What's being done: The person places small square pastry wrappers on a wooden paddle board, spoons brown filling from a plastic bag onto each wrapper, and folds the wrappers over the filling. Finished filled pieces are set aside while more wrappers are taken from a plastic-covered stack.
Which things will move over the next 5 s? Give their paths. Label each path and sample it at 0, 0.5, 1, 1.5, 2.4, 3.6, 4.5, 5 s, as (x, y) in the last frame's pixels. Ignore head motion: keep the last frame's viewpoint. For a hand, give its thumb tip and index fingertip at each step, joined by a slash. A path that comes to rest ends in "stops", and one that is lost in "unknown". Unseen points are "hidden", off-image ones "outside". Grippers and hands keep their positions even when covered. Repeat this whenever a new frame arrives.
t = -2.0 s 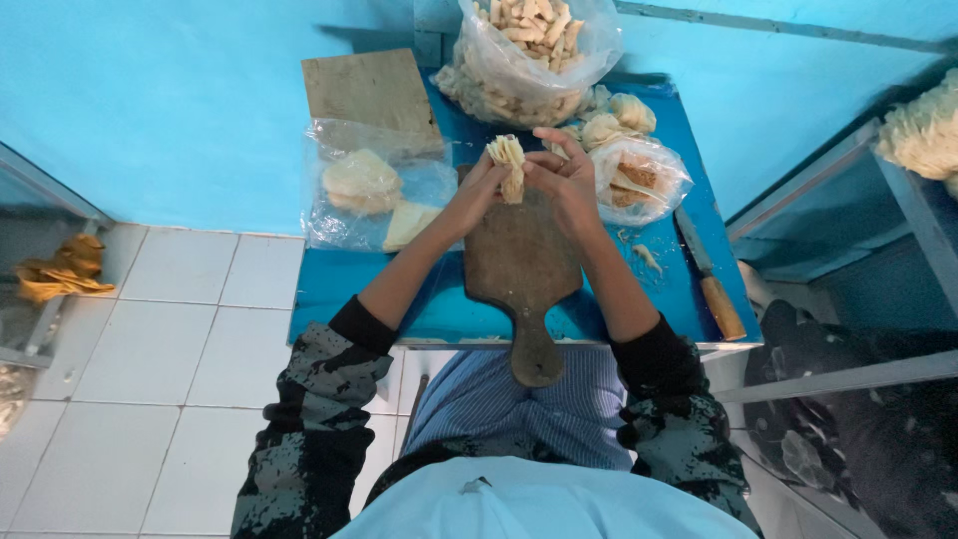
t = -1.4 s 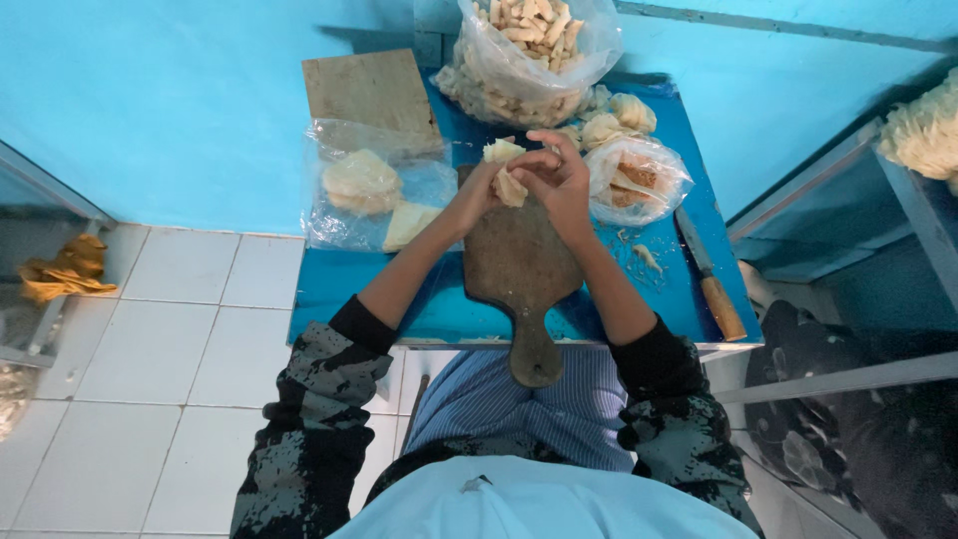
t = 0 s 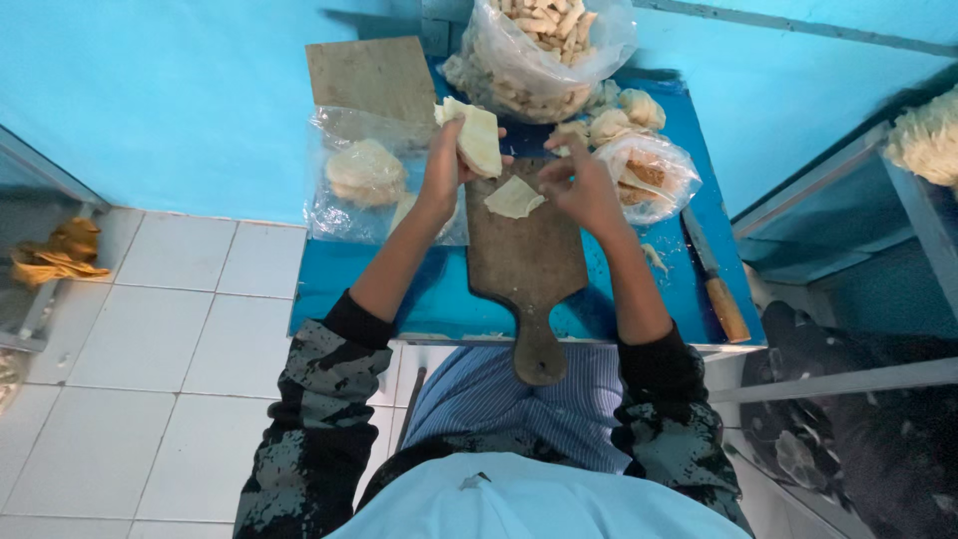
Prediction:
stack of pale pastry wrappers: (474, 136) (476, 139) (511, 178) (478, 147) (469, 134) (498, 153) (482, 155) (467, 143)
thin pale pastry wrapper: hidden hidden hidden hidden hidden hidden (555, 143) (521, 203)
left hand: (458, 112)/(490, 111) (462, 114)/(487, 110) (504, 152)/(533, 162) (463, 119)/(499, 120) (447, 106)/(484, 106) (500, 131)/(520, 135) (479, 142)/(499, 142) (463, 127)/(482, 124)
right hand: (543, 186)/(550, 146) (544, 204)/(535, 168) (533, 194)/(545, 156) (532, 206)/(540, 157) (515, 176)/(517, 142) (506, 179)/(528, 138) (571, 130)/(582, 113) (537, 217)/(528, 192)

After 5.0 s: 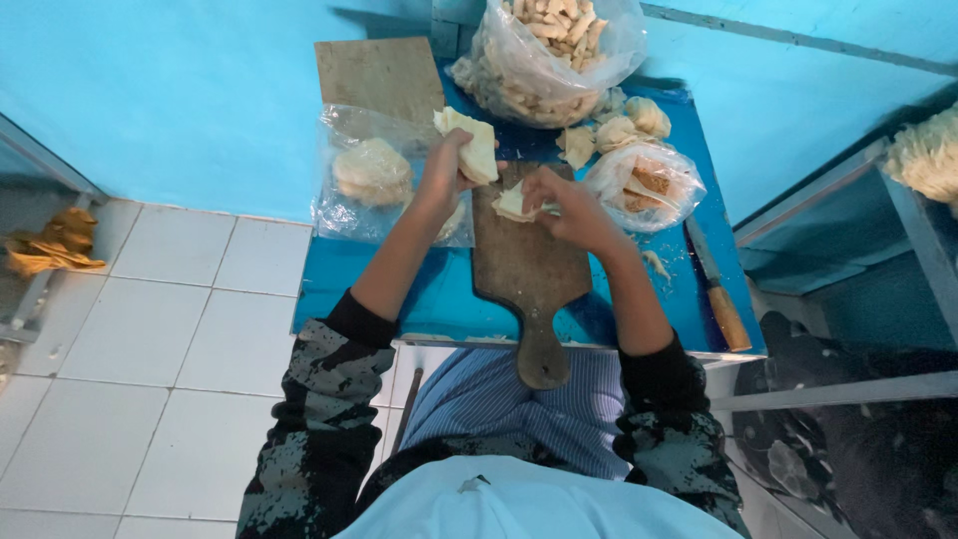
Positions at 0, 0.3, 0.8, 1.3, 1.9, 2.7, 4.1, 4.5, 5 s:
stack of pale pastry wrappers: (472, 145) (471, 144) (471, 144) (472, 144) (471, 144) (478, 147) (521, 178) (504, 170) (480, 145)
thin pale pastry wrapper: hidden hidden hidden hidden hidden hidden (544, 181) (578, 159) (544, 225)
left hand: (468, 129)/(487, 127) (467, 129)/(487, 126) (467, 129)/(485, 127) (468, 130)/(489, 129) (468, 130)/(489, 127) (477, 124)/(499, 126) (520, 182)/(528, 159) (497, 162)/(522, 160) (468, 133)/(498, 130)
right hand: (540, 221)/(531, 196) (566, 232)/(535, 224) (534, 220)/(517, 186) (547, 227)/(530, 196) (540, 215)/(539, 190) (541, 189)/(556, 161) (554, 169)/(575, 139) (608, 151)/(632, 127) (542, 242)/(530, 223)

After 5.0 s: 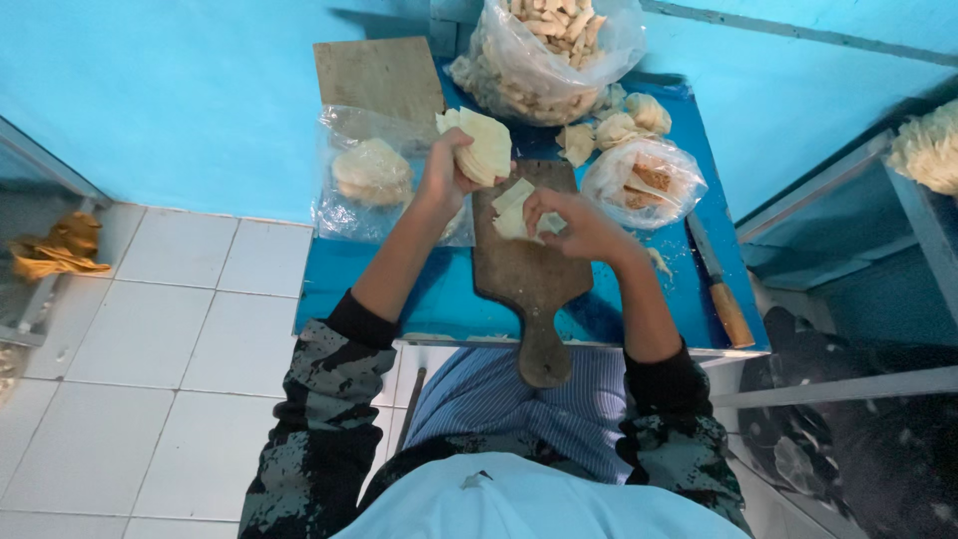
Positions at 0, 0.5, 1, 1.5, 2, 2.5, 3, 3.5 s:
stack of pale pastry wrappers: (481, 144) (481, 143) (481, 144) (483, 144) (515, 167) (522, 182) (522, 182) (482, 151)
thin pale pastry wrapper: (545, 223) (525, 227) (530, 227) (515, 231) (528, 234) stops
thin pale pastry wrapper: hidden hidden hidden hidden hidden (537, 178) (543, 182) (580, 165)
left hand: (468, 132)/(498, 128) (467, 132)/(495, 129) (467, 132)/(495, 131) (469, 132)/(496, 130) (507, 155)/(526, 153) (530, 179)/(533, 168) (528, 185)/(539, 174) (481, 150)/(498, 141)
right hand: (543, 240)/(531, 221) (556, 241)/(554, 213) (570, 236)/(559, 208) (515, 241)/(513, 219) (531, 200)/(556, 174) (546, 189)/(565, 161) (561, 183)/(578, 161) (607, 169)/(616, 159)

